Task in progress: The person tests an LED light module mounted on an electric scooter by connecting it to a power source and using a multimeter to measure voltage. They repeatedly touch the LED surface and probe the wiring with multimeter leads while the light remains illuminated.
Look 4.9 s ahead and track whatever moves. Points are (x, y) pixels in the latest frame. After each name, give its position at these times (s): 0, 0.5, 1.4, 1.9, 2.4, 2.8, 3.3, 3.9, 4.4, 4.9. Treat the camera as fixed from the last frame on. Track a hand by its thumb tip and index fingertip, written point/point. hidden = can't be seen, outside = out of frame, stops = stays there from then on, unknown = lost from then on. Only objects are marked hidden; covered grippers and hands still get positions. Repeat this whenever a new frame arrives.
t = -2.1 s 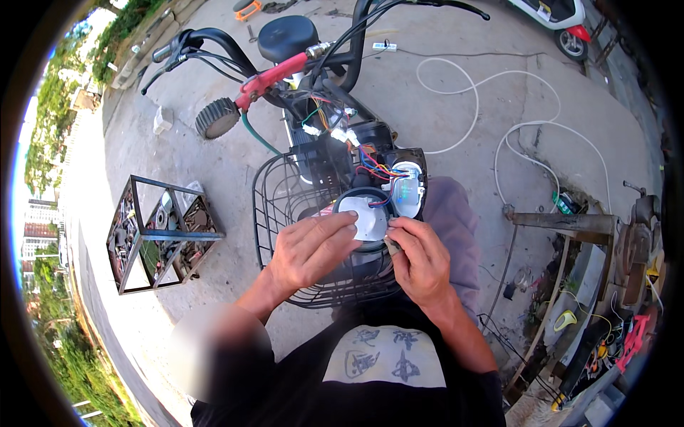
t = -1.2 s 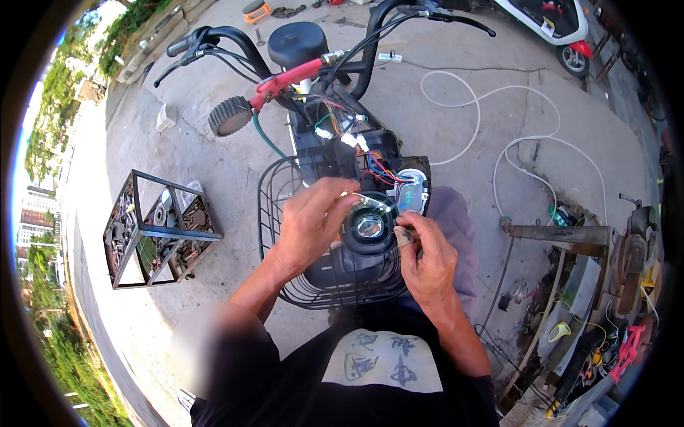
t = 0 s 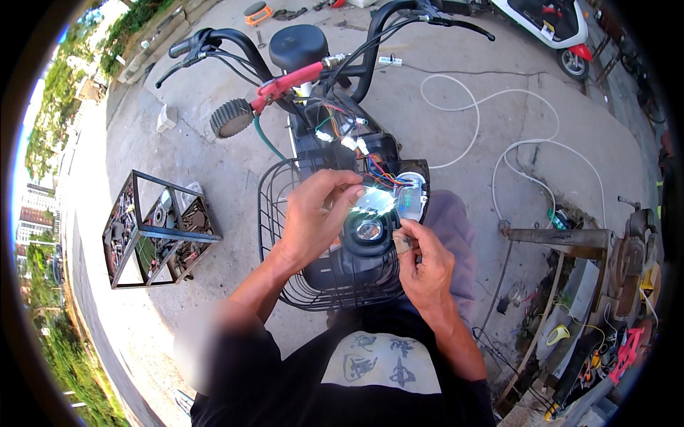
round white LED board: (372, 201) (373, 202) (364, 217) (368, 216) (385, 201) (399, 196) (410, 198) (417, 216) (410, 233) (410, 234)
left hand: (359, 191)/(355, 180) (359, 190)/(358, 182) (350, 243)/(352, 227) (360, 241)/(364, 222) (353, 203)/(354, 177) (375, 204)/(377, 177) (382, 203)/(384, 176) (387, 212)/(392, 197) (393, 216)/(404, 209) (393, 218)/(402, 209)
right hand: (397, 240)/(405, 221) (369, 243)/(367, 212) (380, 253)/(383, 227) (379, 241)/(383, 228) (413, 224)/(414, 219) (427, 215)/(421, 214) (439, 212)/(430, 217) (429, 241)/(417, 242) (424, 256)/(416, 254) (420, 262)/(411, 255)

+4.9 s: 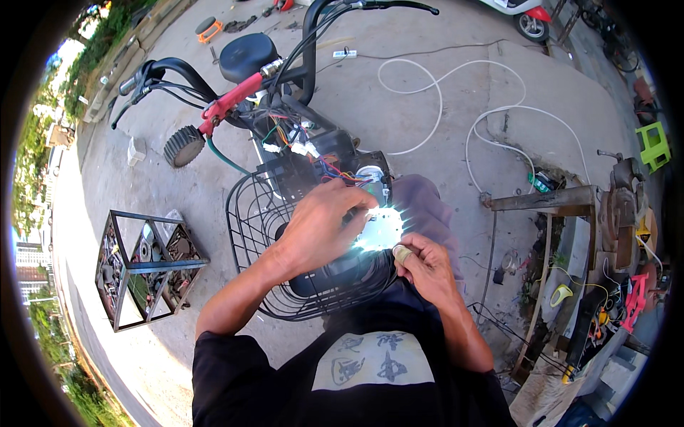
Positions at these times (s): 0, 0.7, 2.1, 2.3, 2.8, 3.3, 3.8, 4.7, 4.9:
yellow digital multimeter: hidden hidden (589, 375) (589, 375) (581, 367) (580, 389) (577, 400) (267, 287) (259, 267)
black multimeter probes with leads: hidden hidden (532, 344) (532, 344) (532, 344) (512, 347) (491, 349) hidden hidden
left hand: (360, 215)/(367, 204) (347, 201)/(348, 194) (284, 183)/(280, 187) (284, 188)/(285, 183) (290, 184)/(292, 181) (313, 202)/(310, 210) (327, 259)/(318, 253) (234, 280)/(232, 251) (229, 246)/(230, 232)
right hand: (398, 253)/(388, 247) (389, 189)/(382, 170) (528, 271)/(527, 263) (567, 339)/(573, 336) (579, 358)/(573, 378) (564, 404)/(577, 405) (564, 397)/(582, 406) (307, 329)/(293, 271) (304, 313)/(285, 263)

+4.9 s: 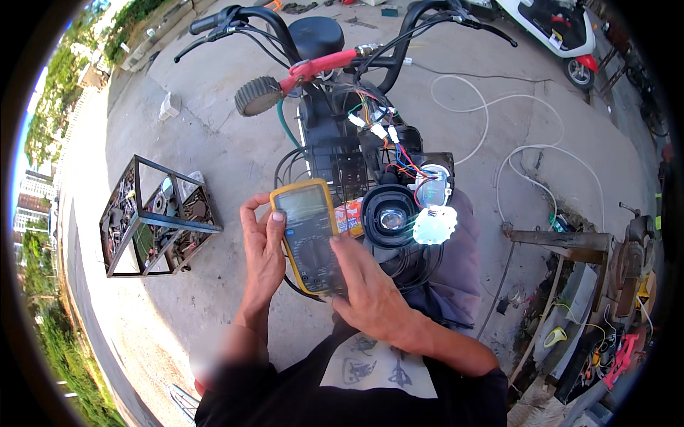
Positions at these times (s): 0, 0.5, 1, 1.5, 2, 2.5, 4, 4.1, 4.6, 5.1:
yellow digital multimeter: (310, 237) (321, 227) (322, 222) (325, 224) (326, 219) (326, 215) (325, 225) stops
black multimeter probes with leads: hidden hidden hidden hidden hidden (448, 315) (480, 325) (470, 323) (446, 303) (435, 282)
left hand: (276, 210)/(278, 197) (310, 222)/(301, 196) (327, 248)/(316, 231) (321, 246)/(325, 233) (338, 272)/(342, 246) (355, 300)/(356, 288) (419, 337)/(448, 270) (428, 346)/(461, 281) (428, 319)/(421, 310) (414, 280)/(418, 269)
right hand: (336, 296)/(336, 239) (340, 290)/(336, 238) (346, 288)/(345, 238) (346, 289)/(345, 240) (362, 292)/(354, 266) (445, 312)/(450, 298) (570, 342)/(529, 333) (562, 336)/(515, 331) (439, 313)/(447, 281) (445, 281)/(446, 261)

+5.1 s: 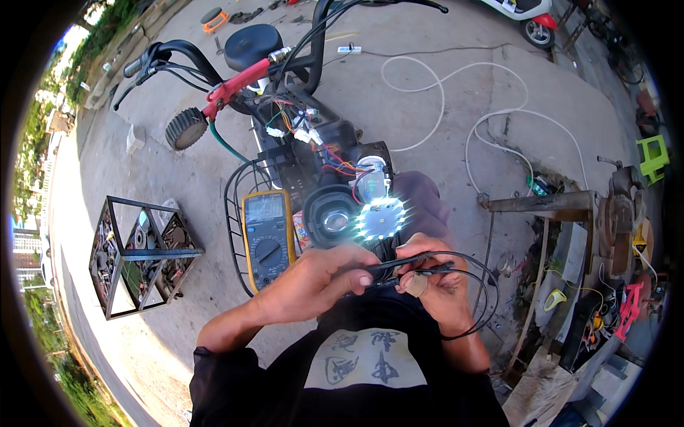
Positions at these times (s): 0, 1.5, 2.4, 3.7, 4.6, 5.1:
round white LED board: (381, 219) (371, 220) (349, 225) stops
black multimeter probes with leads: (404, 272) (427, 236) (430, 242) (430, 236) (426, 237) (431, 241)
left hand: (367, 280)/(372, 267) (349, 207)/(354, 195) (335, 223)/(348, 198) (343, 244)/(353, 198) (337, 244)/(351, 199) (337, 246)/(352, 201)
right hand: (398, 277)/(396, 256) (405, 230)/(405, 222) (423, 225)/(414, 218) (424, 220)/(416, 211) (411, 224)/(410, 210) (415, 231)/(419, 221)

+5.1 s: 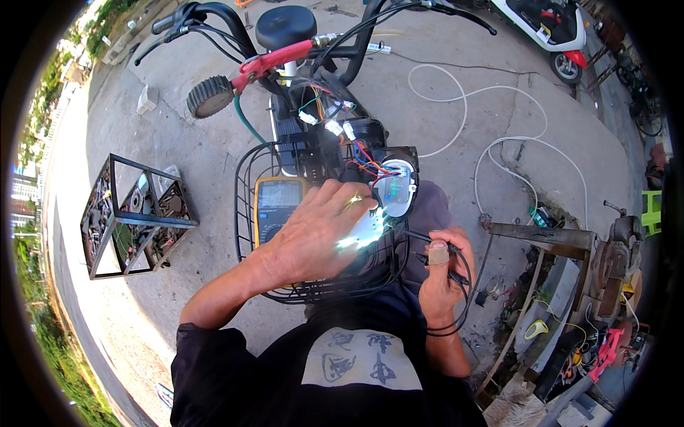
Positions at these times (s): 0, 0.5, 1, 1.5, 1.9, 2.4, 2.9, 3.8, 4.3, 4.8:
black multimeter probes with leads: (441, 256) (385, 266) (386, 267) (386, 267) (383, 268) (381, 270) (381, 269) (385, 269) (387, 269) (437, 267)
left hand: (347, 245)/(371, 202) (348, 245)/(374, 203) (347, 244)/(373, 203) (346, 244)/(372, 203) (344, 246)/(370, 203) (347, 246)/(365, 205) (349, 246)/(359, 216) stops
right hand: (428, 244)/(434, 234) (391, 254)/(384, 212) (389, 255)/(381, 208) (387, 254)/(383, 207) (385, 255)/(382, 209) (382, 256)/(381, 210) (383, 256)/(380, 210) (387, 257)/(380, 211) (389, 259)/(382, 215) (452, 254)/(433, 234)

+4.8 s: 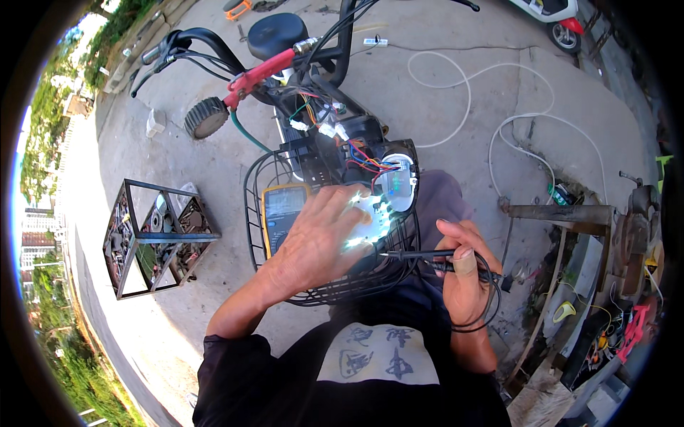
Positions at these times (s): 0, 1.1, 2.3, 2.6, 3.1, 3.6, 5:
black multimeter probes with leads: (444, 259) (427, 243) (399, 236) stops
left hand: (362, 245)/(365, 219) (342, 227)/(359, 214) (349, 234)/(354, 219) stops
right hand: (457, 245)/(438, 225) (392, 240)/(397, 222) (386, 237)/(388, 214) stops

